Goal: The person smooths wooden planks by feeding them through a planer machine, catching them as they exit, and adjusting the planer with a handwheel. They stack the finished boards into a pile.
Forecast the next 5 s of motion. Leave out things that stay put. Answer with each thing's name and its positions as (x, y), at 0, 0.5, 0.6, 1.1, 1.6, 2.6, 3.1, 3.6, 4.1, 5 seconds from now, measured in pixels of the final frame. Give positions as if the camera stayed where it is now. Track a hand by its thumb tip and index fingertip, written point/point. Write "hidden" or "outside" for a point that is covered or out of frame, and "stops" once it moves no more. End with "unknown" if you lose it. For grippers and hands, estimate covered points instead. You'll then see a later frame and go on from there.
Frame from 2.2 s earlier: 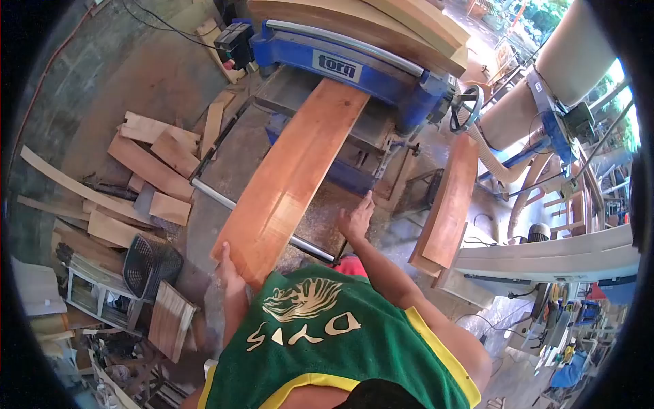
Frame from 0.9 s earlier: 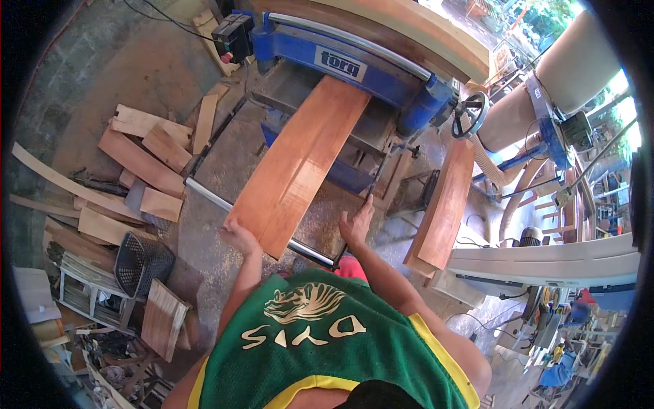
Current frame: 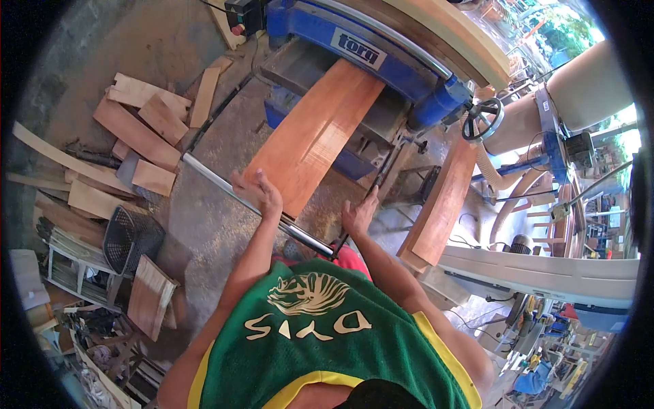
reddish-brown wooden plank: (312, 136) (318, 127) (317, 127) (334, 98) stops
reddish wooden plank with knots: (445, 200) (445, 200) (445, 200) (445, 200) (445, 200) (454, 199) (445, 207) (445, 250) (363, 255) (277, 194)
left hand: (262, 169)/(235, 172) (269, 154)/(245, 155) (271, 154)/(250, 155) (280, 206)/(254, 193) (290, 206)/(265, 193) (424, 242)/(407, 236) (412, 256)/(392, 244) (416, 300)/(396, 278) (217, 305)/(215, 299) (201, 287)/(202, 281)
right hand: (349, 202)/(379, 187) (411, 181)/(422, 171) (415, 359)/(433, 329) outside outside (438, 248)/(437, 253) (437, 237)/(426, 239) (465, 227)/(448, 217) (408, 254)/(389, 246) (315, 176)/(319, 174)

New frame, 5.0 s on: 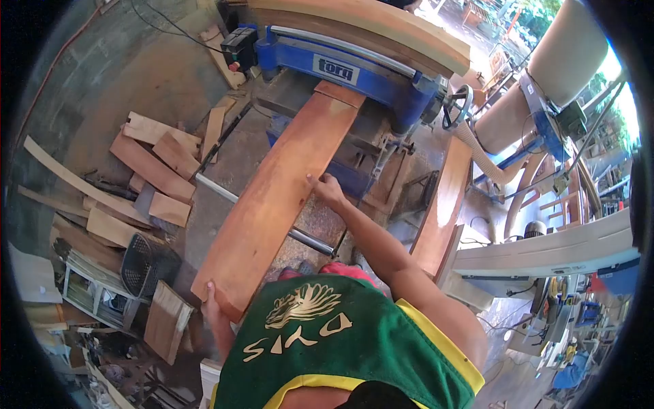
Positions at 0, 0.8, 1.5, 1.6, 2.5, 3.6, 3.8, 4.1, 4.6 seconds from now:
reddish wooden plank with knots: (276, 196) (288, 182) (289, 177) (290, 175) (297, 166) (302, 152) (306, 149) (310, 144) (328, 119)
left hand: (209, 283)/(211, 282) (222, 266)/(237, 263) (231, 248)/(233, 250) (233, 245)/(235, 248) (241, 224)/(227, 230) (252, 199)/(237, 207) (260, 188)/(244, 200) (268, 190)/(256, 197) (367, 250)/(344, 237)
right hand: (307, 178)/(313, 179) (348, 202)/(367, 193) (348, 202)/(366, 191) (348, 202)/(367, 191) (348, 202)/(366, 192) (346, 204)/(366, 193) (347, 202)/(366, 192) (357, 200)/(370, 195) (439, 252)/(448, 260)

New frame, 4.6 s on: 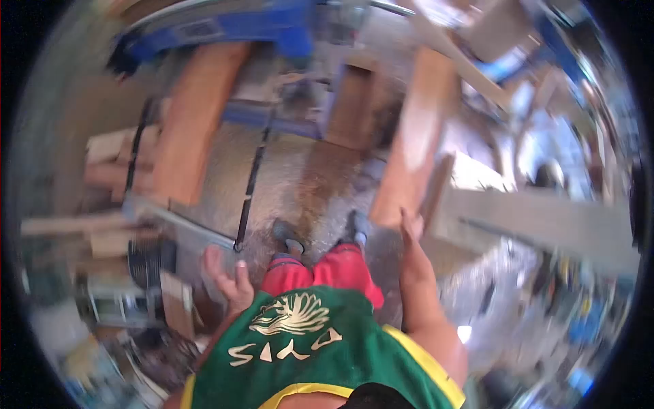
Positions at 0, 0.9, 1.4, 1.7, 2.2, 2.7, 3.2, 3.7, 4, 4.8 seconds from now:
wooden plank with pale center streak: (417, 138) (406, 146) (395, 152) (415, 158) (323, 210) (251, 242) (208, 238) (205, 218) (193, 204) (186, 188)
left hand: (233, 263)/(203, 253) (370, 210)/(366, 208) (373, 227)/(360, 205) (372, 287)/(372, 247) (186, 338)/(170, 299) (143, 308)/(152, 303) (154, 335)/(159, 329) (151, 318)/(157, 312) (145, 312)/(154, 302) (144, 298)/(153, 289)
right hand: (403, 210)/(420, 218) (400, 187)/(396, 197) (427, 158)/(404, 158) (401, 175)/(377, 176) (312, 225)/(301, 219) (227, 283)/(230, 261) (170, 234)/(175, 230) (175, 202)/(186, 200) (169, 192)/(188, 188) (236, 198)/(253, 174)

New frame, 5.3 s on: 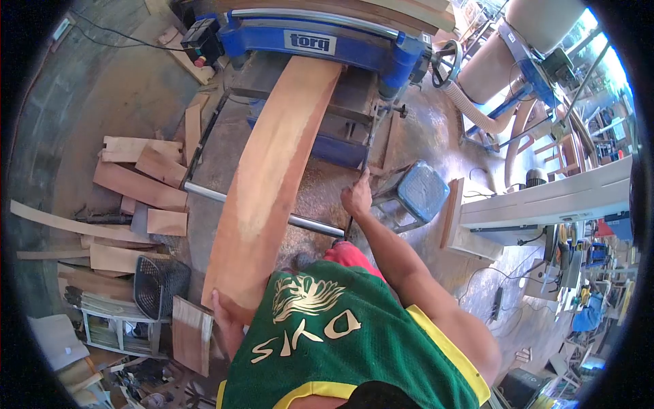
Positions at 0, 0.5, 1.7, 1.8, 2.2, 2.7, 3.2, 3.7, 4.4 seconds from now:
wooden plank with pale center streak: (268, 179) (282, 168) (300, 141) (298, 140) (282, 123) (339, 110) (359, 106) (374, 97) (362, 94)
left hand: (214, 295)/(221, 282) (217, 278)/(229, 273) (230, 247)/(242, 246) (232, 244)/(242, 244) (235, 228)/(245, 231) (229, 228)/(223, 231) (228, 214)/(221, 222) (262, 194)/(236, 207) (276, 167)/(249, 181)

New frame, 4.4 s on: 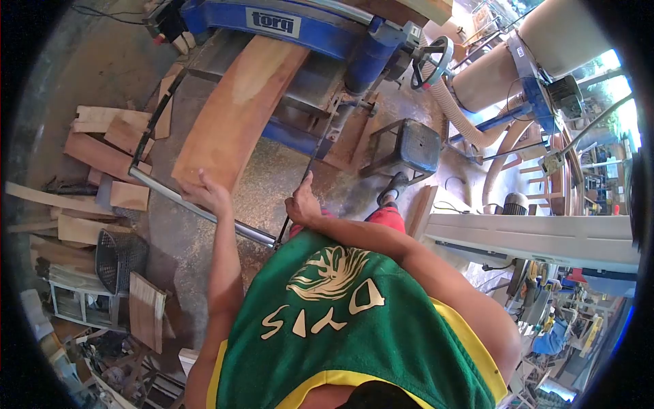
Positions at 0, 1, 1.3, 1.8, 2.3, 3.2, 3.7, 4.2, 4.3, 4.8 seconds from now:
wooden plank with pale center streak: (238, 110) (396, 43) stops
left hand: (201, 168)/(177, 179) (241, 222)/(216, 229) stops
right hand: (290, 199)/(313, 173) (400, 160)/(401, 155) (450, 76)/(460, 67) (436, 64)/(437, 56) stops

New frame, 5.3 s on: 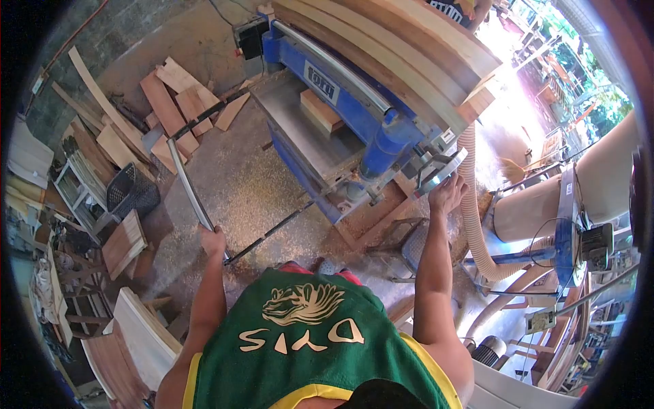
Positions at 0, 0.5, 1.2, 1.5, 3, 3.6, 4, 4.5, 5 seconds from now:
right hand: (447, 176)/(453, 169) (448, 174)/(453, 169) (449, 177)/(454, 170) (448, 177)/(454, 170) (450, 178)/(458, 171) (450, 179)/(458, 170) (450, 179)/(458, 171) (449, 181)/(457, 170) (447, 191)/(447, 189)

